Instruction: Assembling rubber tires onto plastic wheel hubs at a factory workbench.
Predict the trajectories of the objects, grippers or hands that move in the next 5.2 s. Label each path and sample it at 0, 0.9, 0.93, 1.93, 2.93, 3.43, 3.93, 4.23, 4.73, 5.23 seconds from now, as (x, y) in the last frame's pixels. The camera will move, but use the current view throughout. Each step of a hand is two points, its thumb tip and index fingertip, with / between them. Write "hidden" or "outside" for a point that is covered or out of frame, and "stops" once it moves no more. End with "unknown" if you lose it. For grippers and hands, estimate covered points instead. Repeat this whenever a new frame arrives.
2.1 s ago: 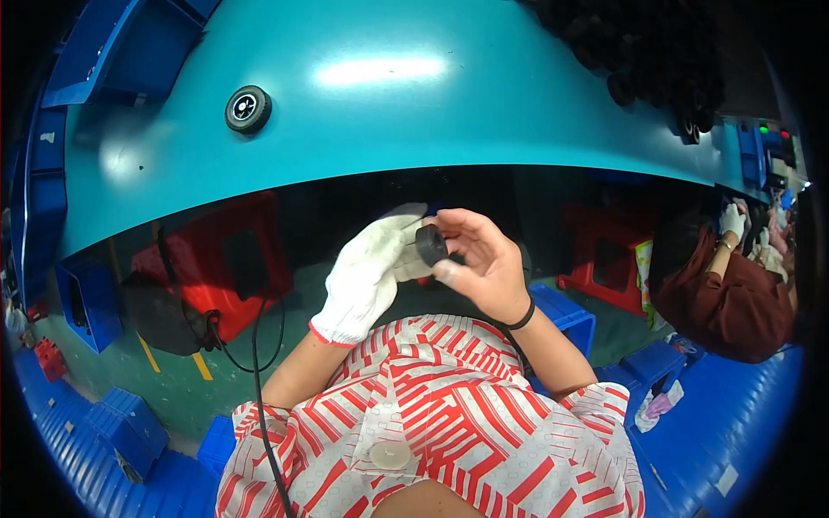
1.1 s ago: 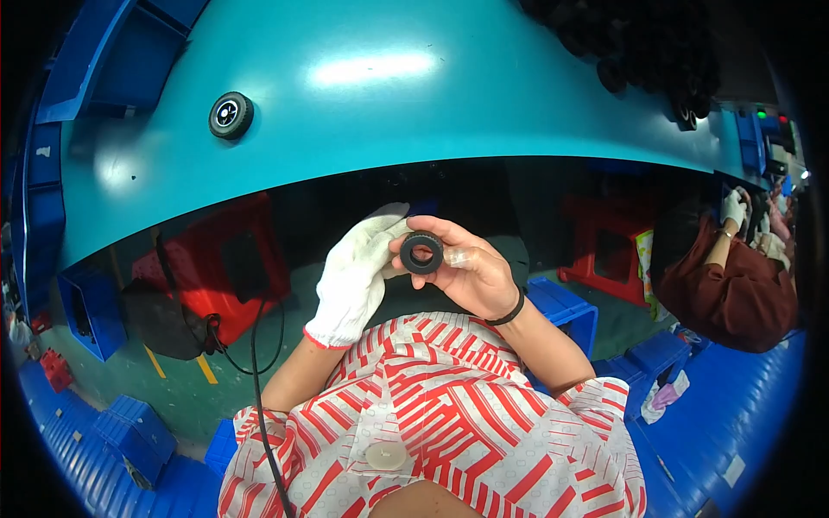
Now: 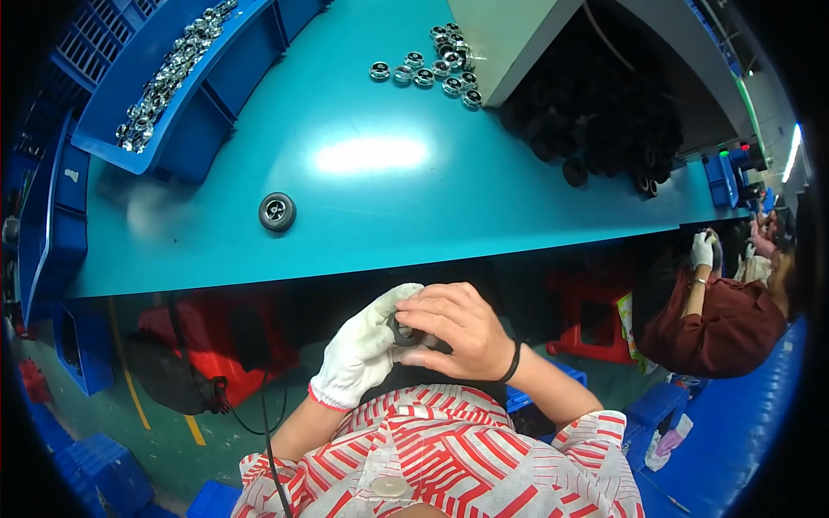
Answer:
black rubber tire: (405, 329) (385, 326) (390, 327) (424, 336) (431, 326) (431, 326) (421, 327) (411, 326) (401, 324) (402, 315)
chrome wheel hub: (403, 75) (440, 301) (445, 310) (446, 336) (448, 325) (444, 326) (429, 326) (424, 331) hidden hidden
left hand: (391, 327)/(413, 288) (369, 333)/(393, 286) (375, 334)/(399, 288) (431, 341)/(432, 305) (414, 326)/(425, 308) (420, 326)/(424, 305) (428, 337)/(422, 309) (421, 339)/(413, 299) (406, 329)/(404, 309) (405, 321)/(405, 305)
right hand: (416, 348)/(410, 310) (451, 283)/(436, 264) (454, 302)/(441, 283) (445, 350)/(446, 322) (448, 339)/(452, 314) (446, 338)/(450, 319) (437, 343)/(440, 323) (427, 337)/(427, 315) (409, 335)/(412, 315) (411, 331)/(418, 315)

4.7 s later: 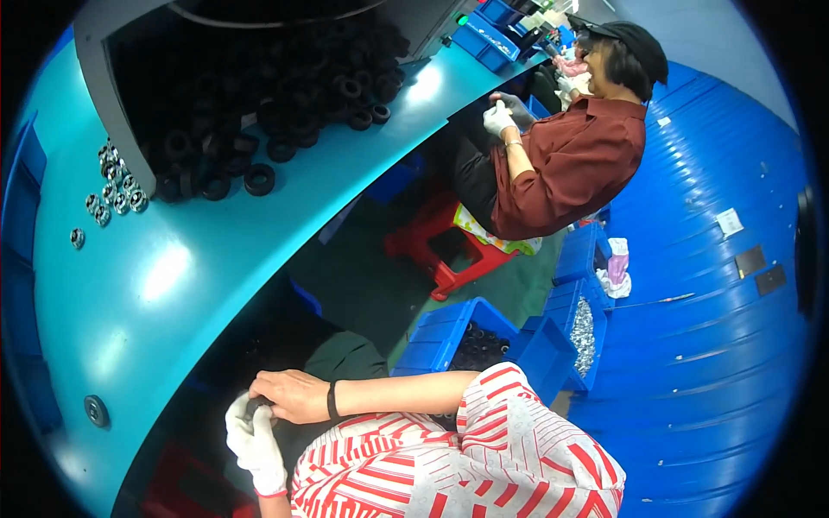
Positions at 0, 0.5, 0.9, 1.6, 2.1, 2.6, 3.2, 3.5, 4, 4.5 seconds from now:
black rubber tire: (258, 408) (252, 400) (257, 418) (266, 405) (270, 413) (272, 413) (274, 411) (280, 409) (270, 403) (269, 407)
left hand: (264, 409)/(250, 394) (258, 404)/(249, 390) (267, 417)/(257, 407) (264, 406)/(261, 390) (276, 410)/(267, 398) (275, 409)/(255, 390) (277, 412)/(256, 391) (283, 411)/(261, 390) (263, 414)/(256, 390) (261, 417)/(254, 392)
right hand: (272, 410)/(259, 395) (269, 407)/(262, 392) (270, 420)/(260, 405) (282, 418)/(256, 391) (287, 421)/(263, 396) (284, 420)/(259, 399) (285, 418)/(260, 398) (286, 421)/(265, 399) (282, 422)/(258, 392) (281, 427)/(254, 394)

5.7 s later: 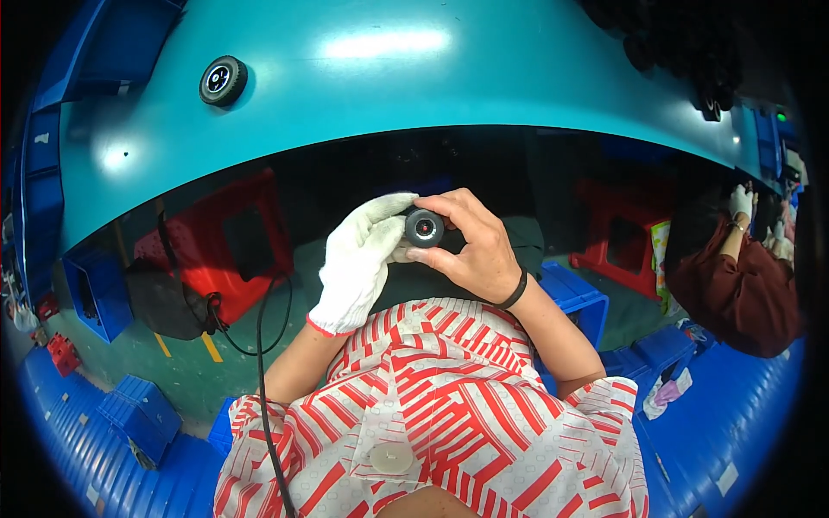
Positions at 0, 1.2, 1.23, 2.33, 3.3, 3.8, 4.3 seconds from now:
black rubber tire: (640, 52) (640, 52) (640, 52) (413, 212) (416, 225) stops
left hand: (396, 221)/(403, 197) (375, 182)/(362, 150) (377, 185)/(365, 152) (400, 222)/(408, 178) (354, 215)/(364, 187) (358, 219)/(365, 189) unknown
right hand: (418, 251)/(424, 204) (599, 92)/(623, 71) (615, 79)/(638, 61) (431, 238)/(442, 188) (458, 225)/(404, 203) (454, 230)/(404, 199) (450, 221)/(403, 198)

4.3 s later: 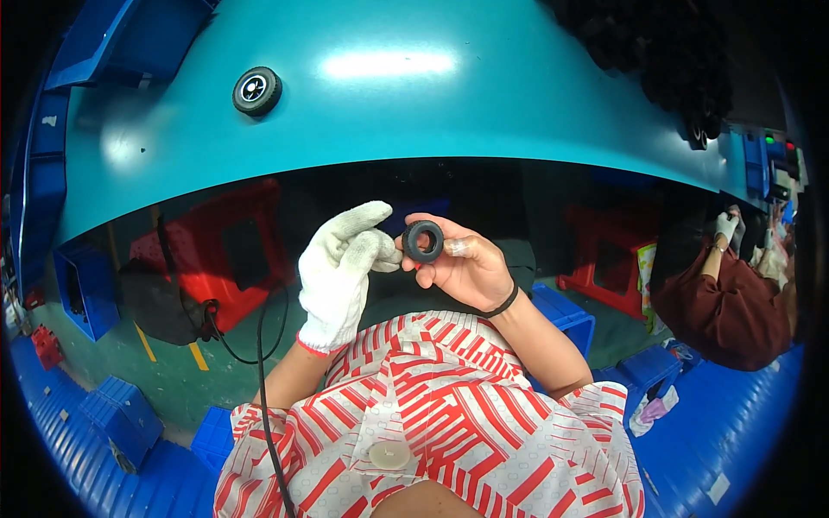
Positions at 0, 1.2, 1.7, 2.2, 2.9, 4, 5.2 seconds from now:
black rubber tire: (422, 241) (398, 244) (400, 248) (374, 238) (353, 223) (436, 315) (459, 296)
chrome wheel hub: outside outside outside outside (363, 62) (433, 296) hidden
right hand: (454, 241)/(409, 217) (429, 236)/(406, 215) (432, 238)/(417, 218) (488, 115)/(474, 98) (387, 85)/(373, 46) (442, 299)/(444, 273) (441, 266)/(448, 253)

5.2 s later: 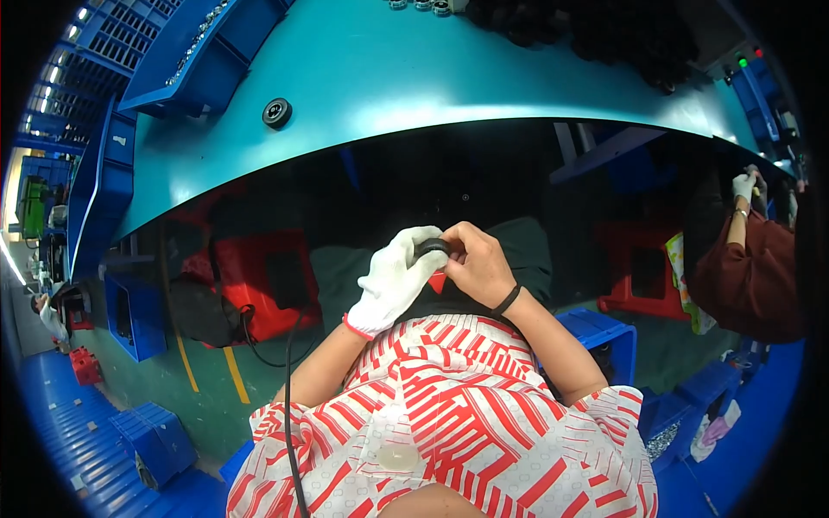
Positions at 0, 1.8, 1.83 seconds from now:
black rubber tire: (433, 250) (419, 223) (420, 224)
left hand: (437, 253)/(432, 233) (424, 218)/(429, 212) (425, 220)/(430, 213)
right hand: (442, 258)/(446, 244) (424, 244)/(426, 208) (426, 246)/(427, 207)

